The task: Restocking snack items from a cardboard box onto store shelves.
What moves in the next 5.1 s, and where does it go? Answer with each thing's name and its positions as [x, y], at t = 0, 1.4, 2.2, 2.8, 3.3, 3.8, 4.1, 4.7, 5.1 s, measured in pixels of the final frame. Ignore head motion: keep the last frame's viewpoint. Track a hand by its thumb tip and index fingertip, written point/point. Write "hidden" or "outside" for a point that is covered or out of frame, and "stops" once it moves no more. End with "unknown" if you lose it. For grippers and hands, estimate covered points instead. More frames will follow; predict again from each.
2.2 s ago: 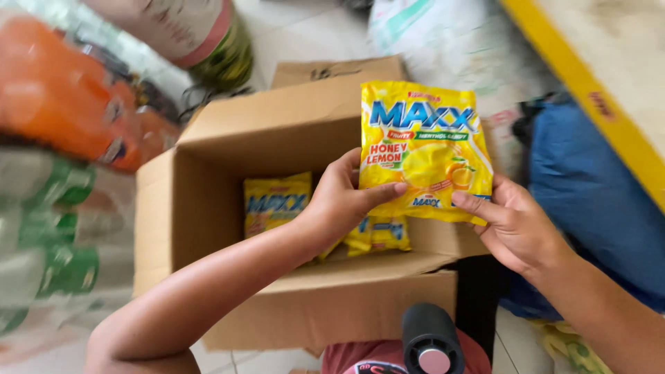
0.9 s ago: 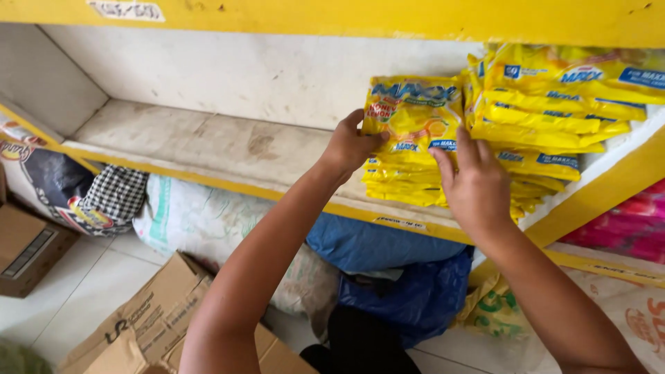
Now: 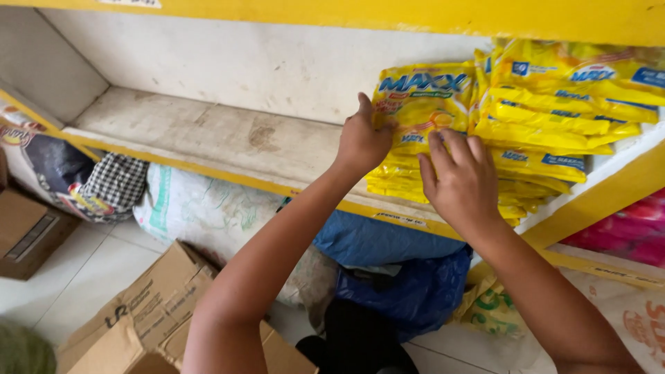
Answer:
yellow Maxx honey lemon candy bag: [424, 109] hidden hidden hidden hidden [441, 101] hidden hidden hidden
yellow Maxx honey lemon candy bag: hidden outside outside outside [205, 322] [348, 172] [405, 114] [417, 99] [414, 96]
left hand: [390, 126]/[359, 95] outside outside outside outside/[199, 345] [329, 205]/[319, 179] [375, 136]/[367, 115] [390, 115]/[388, 104] [397, 142]/[391, 95]
right hand: [420, 157]/[431, 137] outside outside outside [291, 331]/[277, 297] [397, 213]/[393, 187] [436, 156]/[444, 130] [434, 139]/[444, 114] [416, 147]/[426, 120]

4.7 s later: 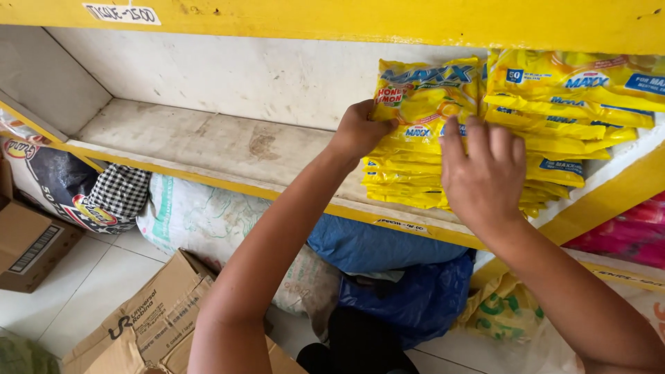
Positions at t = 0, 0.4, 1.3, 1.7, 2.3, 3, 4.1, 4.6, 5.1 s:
yellow Maxx honey lemon candy bag: outside outside outside outside outside outside outside [205, 344] [336, 205]
left hand: [397, 120]/[394, 109] [406, 145]/[400, 100] [362, 201]/[355, 166] [184, 343]/[177, 333] outside outside outside outside/[167, 371] [319, 250]/[302, 215]
right hand: [443, 141]/[452, 117] [425, 150]/[434, 124] [386, 179]/[387, 152] [241, 310]/[220, 289] outside outside outside [284, 353]/[265, 322] [387, 256]/[376, 217]

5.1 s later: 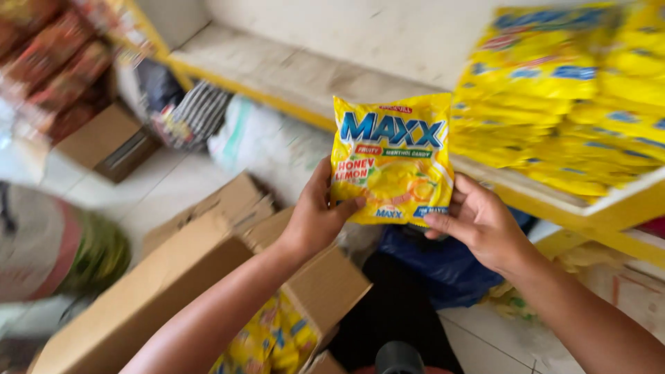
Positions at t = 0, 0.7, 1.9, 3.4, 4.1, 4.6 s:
yellow Maxx honey lemon candy bag: [392, 159] [514, 59] [515, 57] hidden hidden hidden
yellow Maxx honey lemon candy bag: hidden hidden hidden outside [234, 365] [231, 339]
left hand: [365, 200]/[355, 165] [467, 87]/[467, 51] [443, 69]/[430, 55] outside [228, 368]/outside [216, 366]/[222, 352]
right hand: [429, 217]/[425, 181] [532, 110]/[566, 78] [483, 132]/[495, 104] outside/[223, 363] [242, 360]/[237, 343] [210, 325]/[221, 324]

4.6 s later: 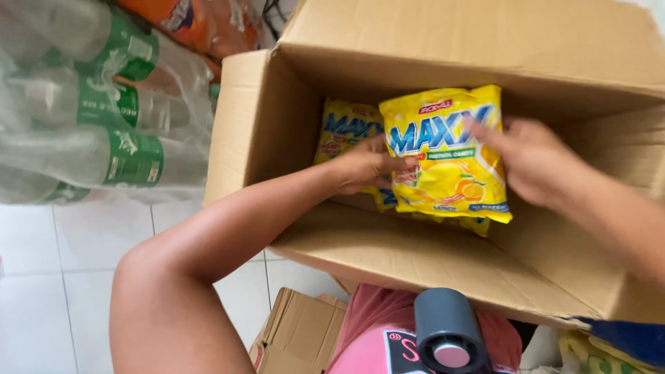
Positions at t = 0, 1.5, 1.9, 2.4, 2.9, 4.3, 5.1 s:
yellow Maxx honey lemon candy bag: [445, 156] outside hidden hidden hidden hidden hidden
left hand: [411, 163]/[414, 152] outside outside outside outside outside outside
right hand: [466, 131]/[457, 135] outside outside unknown

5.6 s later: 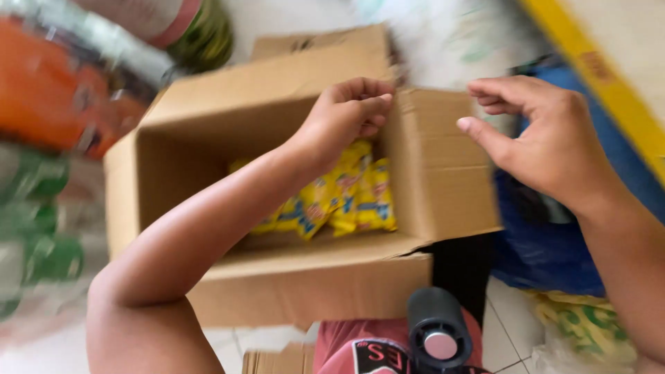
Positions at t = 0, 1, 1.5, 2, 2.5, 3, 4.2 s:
yellow Maxx honey lemon candy bag: hidden [308, 189] [312, 194] [323, 210] [334, 175] [378, 160] [615, 155]
left hand: [388, 100]/[392, 94] [268, 203]/[266, 208] [289, 210]/[281, 215] [311, 217]/[299, 218] [298, 185]/[293, 173] [351, 152]/[357, 144] [619, 176]/[653, 126]
right hand: [468, 122]/[476, 83] [309, 213]/[314, 209] [307, 212]/[313, 210] [316, 198]/[319, 197] [327, 183]/[322, 171] [386, 189]/[368, 167] outside

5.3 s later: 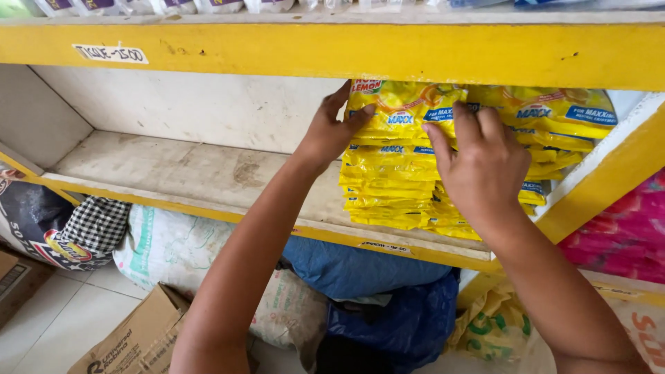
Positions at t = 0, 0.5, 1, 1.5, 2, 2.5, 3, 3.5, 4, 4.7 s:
left hand: [370, 108]/[355, 82] [368, 100]/[369, 82] [324, 122]/[311, 122] [183, 288]/[196, 271] outside outside outside outside outside outside
right hand: [428, 129]/[454, 110] [430, 125]/[454, 112] [397, 166]/[411, 152] [247, 293]/[242, 272] outside outside outside outside outside outside/[237, 358]

